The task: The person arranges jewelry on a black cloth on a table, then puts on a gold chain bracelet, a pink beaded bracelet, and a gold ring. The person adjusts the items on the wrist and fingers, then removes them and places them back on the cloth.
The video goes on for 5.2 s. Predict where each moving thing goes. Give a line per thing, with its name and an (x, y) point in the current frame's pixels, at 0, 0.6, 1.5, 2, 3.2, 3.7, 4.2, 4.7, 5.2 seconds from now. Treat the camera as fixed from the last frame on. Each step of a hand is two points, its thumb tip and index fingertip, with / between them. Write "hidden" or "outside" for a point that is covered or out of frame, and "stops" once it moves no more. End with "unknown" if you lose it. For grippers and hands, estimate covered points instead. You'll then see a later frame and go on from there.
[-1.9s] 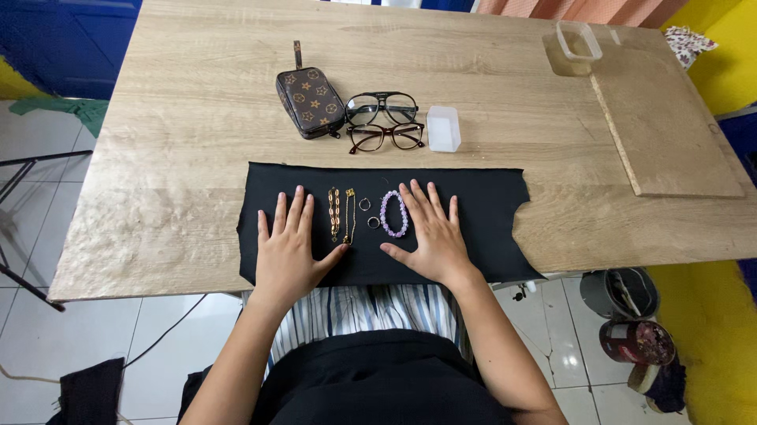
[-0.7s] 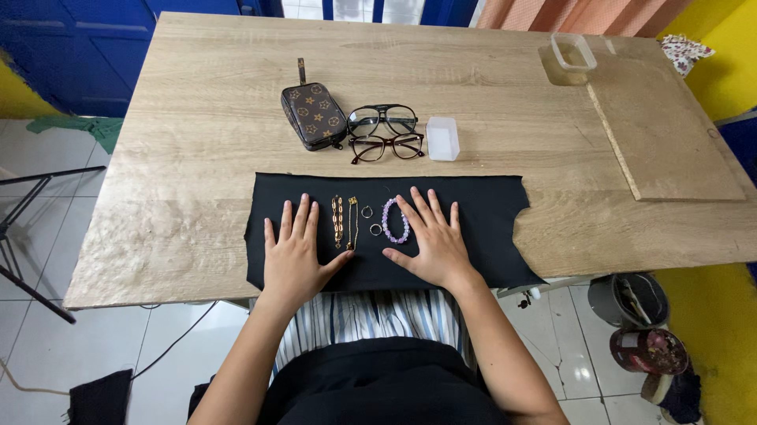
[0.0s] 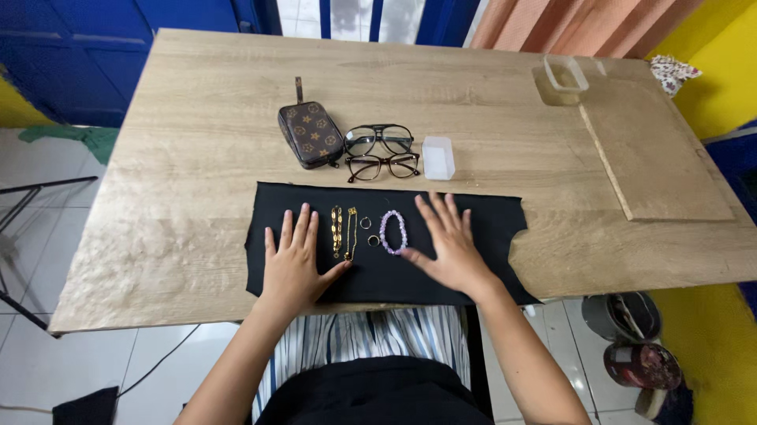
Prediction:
left hand: (350, 266)/(312, 210) (362, 240)/(345, 180) (365, 221)/(375, 197) (362, 240)/(375, 222) (359, 241)/(371, 232) (373, 240)/(382, 233) unknown
right hand: (401, 253)/(420, 195) (401, 239)/(409, 186) (383, 227)/(381, 197) (374, 222)/(376, 200) (379, 223)/(378, 190) (382, 216)/(370, 196) unknown

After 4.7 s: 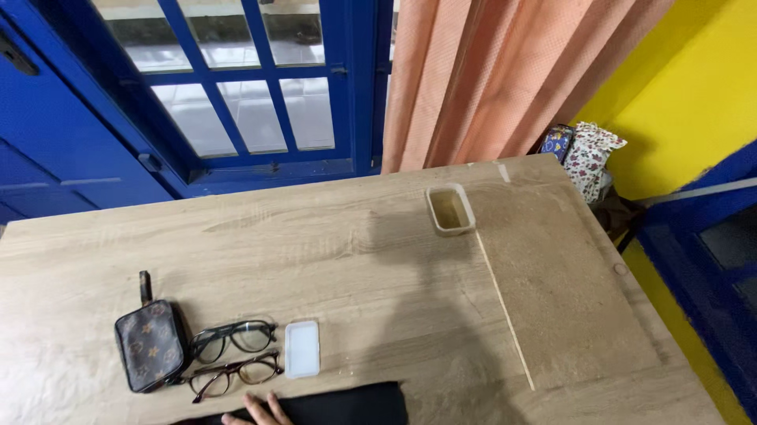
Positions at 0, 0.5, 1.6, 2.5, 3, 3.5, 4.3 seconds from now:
left hand: outside/(230, 424) outside (440, 234)/(437, 222) (436, 235)/(435, 221) (329, 376)/(335, 347) outside outside
right hand: outside/(222, 411) outside (338, 328)/(338, 316) (343, 334)/(337, 328) (331, 356)/(324, 354) (290, 391)/(287, 383) outside

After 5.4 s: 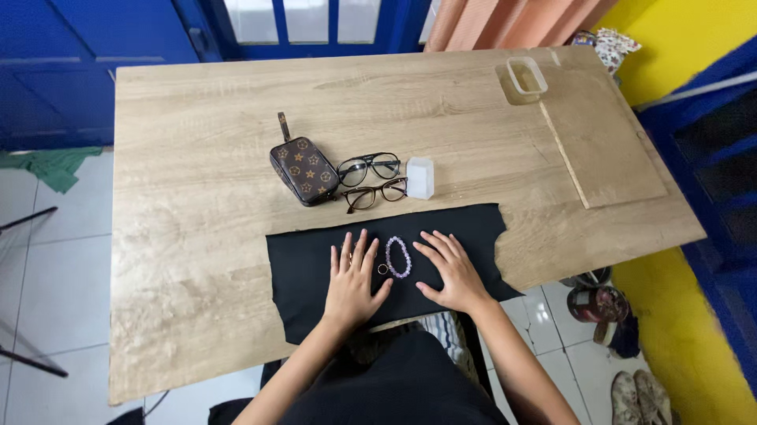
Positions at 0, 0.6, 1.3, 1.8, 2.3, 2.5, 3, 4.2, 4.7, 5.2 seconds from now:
gold ring: (382, 269) (382, 269) (382, 269) (382, 269) (382, 269) (382, 269) (382, 269) (390, 270) (366, 244) (383, 260)
left hand: (390, 281)/(373, 238) (389, 279)/(372, 238) (369, 268)/(338, 232) (364, 261)/(334, 225) (363, 259)/(333, 223) (364, 258)/(334, 222) (364, 256)/(333, 220) (395, 268)/(399, 249) (379, 243)/(373, 216) (397, 259)/(386, 214)
right hand: (418, 284)/(415, 242) (389, 273)/(391, 233) (415, 248)/(426, 212) (418, 243)/(427, 208) (417, 238)/(424, 202) (417, 237)/(426, 200) (389, 261)/(393, 238) (399, 275)/(403, 251) (413, 309)/(397, 289) (421, 320)/(403, 306)

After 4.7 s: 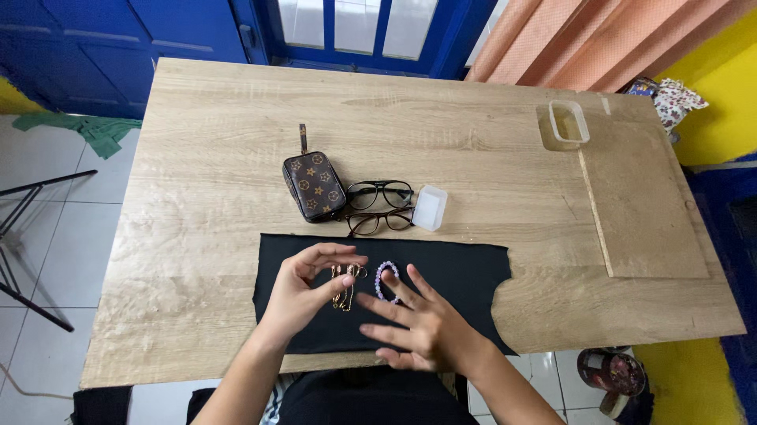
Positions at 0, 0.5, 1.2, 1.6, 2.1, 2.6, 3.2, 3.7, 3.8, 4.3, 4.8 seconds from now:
gold ring: (354, 270) (365, 293) (390, 316) (385, 319) (387, 310) (389, 300) (390, 328) (380, 333) (381, 335) (385, 342) (385, 331)
left hand: (354, 280)/(356, 250) (366, 304)/(363, 255) (388, 334)/(394, 271) (366, 329)/(375, 269) (380, 382)/(406, 312) (338, 304)/(340, 277) (368, 340)/(379, 315) (374, 340)/(377, 322) (376, 343)/(380, 325) (384, 349)/(381, 331) (372, 337)/(385, 315)
right hand: (378, 356)/(366, 331) (382, 370)/(366, 351) (376, 382)/(361, 364) (369, 385)/(357, 367) (365, 347)/(363, 331) (366, 365)/(343, 344) (387, 391)/(363, 386) (382, 398)/(355, 394) (383, 401)/(354, 398) (375, 420)/(350, 417) (372, 398)/(339, 385)

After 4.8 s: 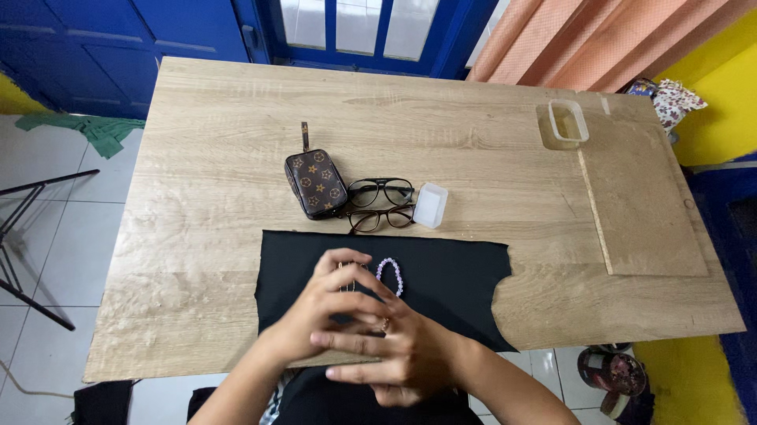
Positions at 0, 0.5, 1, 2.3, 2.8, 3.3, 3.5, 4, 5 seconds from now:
gold ring: (384, 325) (381, 326) (377, 325) (383, 326) (406, 289) (425, 261) (421, 271) (418, 276) (436, 279)
left hand: (372, 329)/(384, 307) (359, 335)/(371, 296) (367, 344)/(367, 316) (373, 344)/(376, 316) (362, 354)/(385, 312) (364, 286)/(355, 242) (365, 290)/(350, 247) stops
right hand: (372, 389)/(339, 376) (370, 383)/(386, 367) (364, 375)/(383, 367) (362, 378)/(368, 368) (370, 367)/(361, 351) (371, 293)/(376, 242) (372, 299)/(383, 248) (371, 297)/(379, 253) (380, 298)/(408, 248)

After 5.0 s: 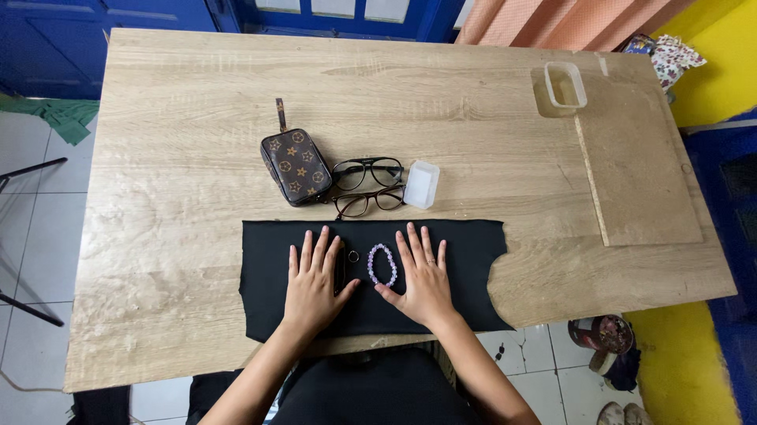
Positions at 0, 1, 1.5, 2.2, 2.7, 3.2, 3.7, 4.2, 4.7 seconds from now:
gold ring: (432, 262) (423, 271) (421, 281) hidden hidden hidden hidden hidden hidden
thin metal ring: (352, 256) (353, 264) (361, 281) (375, 322) (400, 287) (403, 284) (382, 289) stops
left hand: (358, 281)/(334, 235) (353, 268)/(351, 262) (363, 290)/(351, 281) (373, 327)/(367, 318) (351, 305)/(375, 277) (399, 381)/(435, 333) (402, 333)/(447, 315) (402, 327)/(447, 306) (408, 327)/(445, 303)
right hand: (374, 285)/(401, 231) (378, 303)/(375, 259) (371, 308)/(370, 288) (375, 337)/(371, 312) (393, 300)/(400, 274) (402, 293)/(398, 279) (393, 297)/(386, 274) (392, 278)/(381, 273) (386, 255)/(373, 275)

